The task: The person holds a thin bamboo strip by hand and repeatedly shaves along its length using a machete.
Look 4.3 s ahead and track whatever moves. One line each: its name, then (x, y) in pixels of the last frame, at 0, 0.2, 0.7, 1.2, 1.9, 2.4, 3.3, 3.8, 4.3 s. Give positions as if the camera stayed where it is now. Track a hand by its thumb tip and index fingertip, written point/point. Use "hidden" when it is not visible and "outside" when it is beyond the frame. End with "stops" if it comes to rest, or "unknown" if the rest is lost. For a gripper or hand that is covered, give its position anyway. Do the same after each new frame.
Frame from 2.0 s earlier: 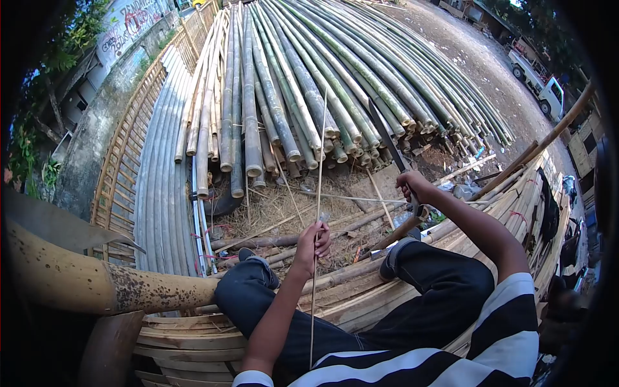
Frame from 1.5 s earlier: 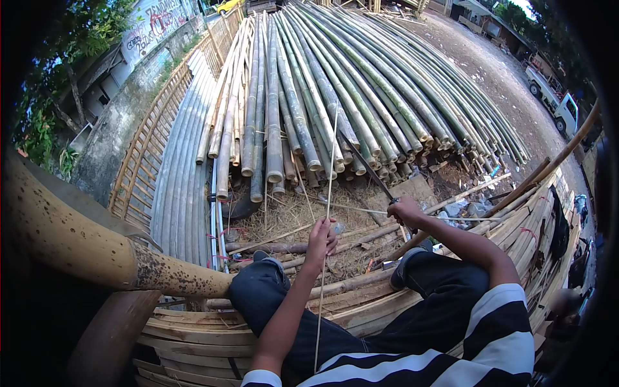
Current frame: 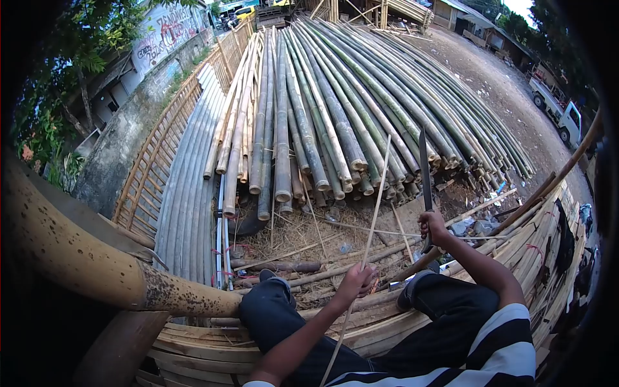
thin bamboo strip: (366, 258) (359, 259) (354, 269) (360, 264) (359, 271) (369, 261) (371, 270) (370, 258) (361, 264)
machete: (427, 186) (380, 190) (333, 229) (383, 183) (340, 220) (430, 176) (341, 216) (359, 176) (324, 260)
left hand: (373, 266)/(370, 272) (366, 263)/(362, 270) (351, 262)/(357, 264) (361, 268)/(360, 265) (354, 272)/(363, 276) (362, 264)/(372, 270) (385, 273)/(377, 274) (375, 270)/(373, 279) (367, 263)/(367, 274)
right hand: (420, 219)/(423, 221) (401, 233)/(408, 237) (377, 259)/(384, 254) (402, 221)/(407, 226) (389, 234)/(393, 230) (422, 208)/(423, 212) (381, 255)/(383, 249) (381, 228)/(387, 226) (380, 264)/(385, 256)

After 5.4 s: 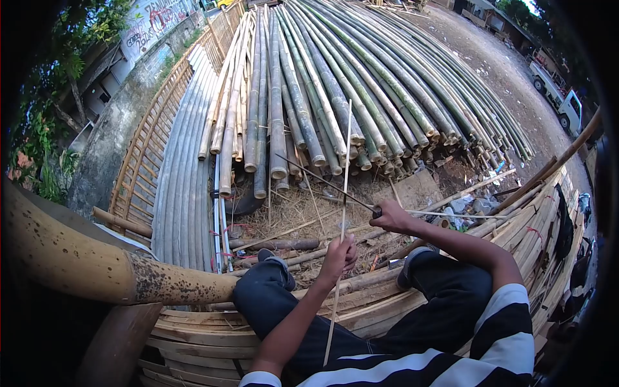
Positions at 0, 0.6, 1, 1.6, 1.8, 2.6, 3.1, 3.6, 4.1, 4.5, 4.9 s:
thin bamboo strip: (342, 231) (340, 230) (355, 228) (378, 222) (365, 222) (356, 235) (341, 235) (351, 236) (346, 236) (366, 238) (351, 237)
machete: (328, 184) (323, 208) (336, 183) (442, 118) (441, 134) (356, 154) (295, 224) (378, 143) (305, 228) (372, 145) (315, 195)
left hand: (349, 235)/(349, 246) (358, 249)/(348, 250) (370, 247)/(359, 249) (382, 260)/(372, 265) (356, 237)/(364, 253) (353, 226)/(362, 234) (337, 229)/(344, 241) (345, 230)/(356, 235) (343, 230)/(342, 249) (361, 234)/(359, 253) (347, 239)/(344, 257)
right hand: (372, 220)/(382, 221) (380, 222)/(385, 217) (392, 200)/(397, 197) (435, 149)/(437, 154) (429, 156)/(431, 160) (360, 190)/(361, 198) (358, 231)/(362, 225) (390, 188)/(398, 191) (364, 231)/(365, 223) (398, 190)/(406, 194) (370, 215)/(374, 211)

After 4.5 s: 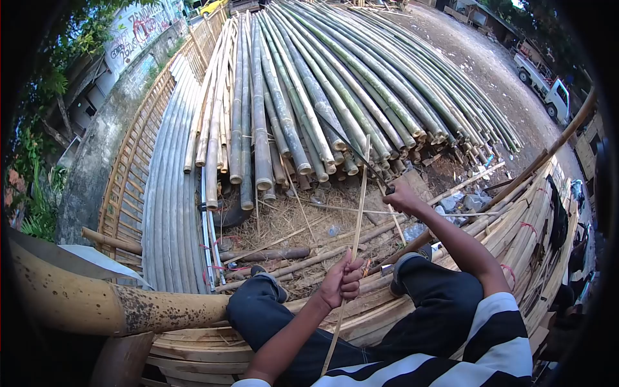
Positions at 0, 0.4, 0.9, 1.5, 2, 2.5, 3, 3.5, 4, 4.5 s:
thin bamboo strip: (354, 253) (338, 254) (347, 247) (343, 252) (336, 257) (347, 258) (351, 260) (338, 256) (351, 239) (350, 259)
machete: (356, 155) (298, 211) (299, 238) (304, 229) (303, 217) (332, 178) (368, 145) (294, 233) (393, 145) (370, 127)
left hand: (348, 250)/(347, 270) (334, 256)/(332, 275) (342, 251)/(341, 272) (339, 251)/(337, 270) (333, 250)/(333, 268) (342, 253)/(340, 273) (347, 262)/(342, 283) (335, 261)/(331, 282) (340, 259)/(339, 282) (345, 260)/(339, 284)
right hand: (385, 199)/(394, 203) (357, 229)/(361, 223) (365, 239)/(367, 231) (362, 239)/(365, 230) (362, 240)/(368, 233) (378, 218)/(386, 216) (395, 191)/(403, 194) (356, 233)/(359, 225) (385, 181)/(388, 189) (361, 182)/(363, 186)

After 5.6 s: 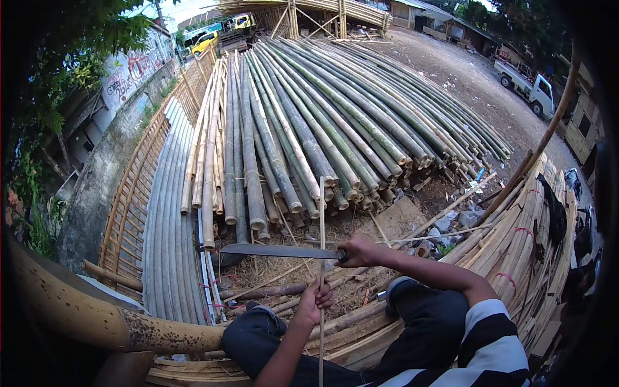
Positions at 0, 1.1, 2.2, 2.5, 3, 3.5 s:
thin bamboo strip: (322, 281) (327, 286) (326, 284) (330, 287) (328, 286) (342, 284)
machete: (285, 252) (299, 255) (351, 195) (285, 288) (295, 273) (385, 179)
left hand: (317, 276)/(326, 282) (322, 278)/(327, 286) (324, 273)/(324, 287) (338, 284)/(335, 292) (328, 279)/(331, 292) (342, 280)/(347, 289)
right hand: (339, 266)/(345, 255) (355, 268)/(359, 264) (376, 230)/(384, 230) (346, 271)/(349, 266) (355, 259)/(360, 254) (383, 213)/(387, 218)

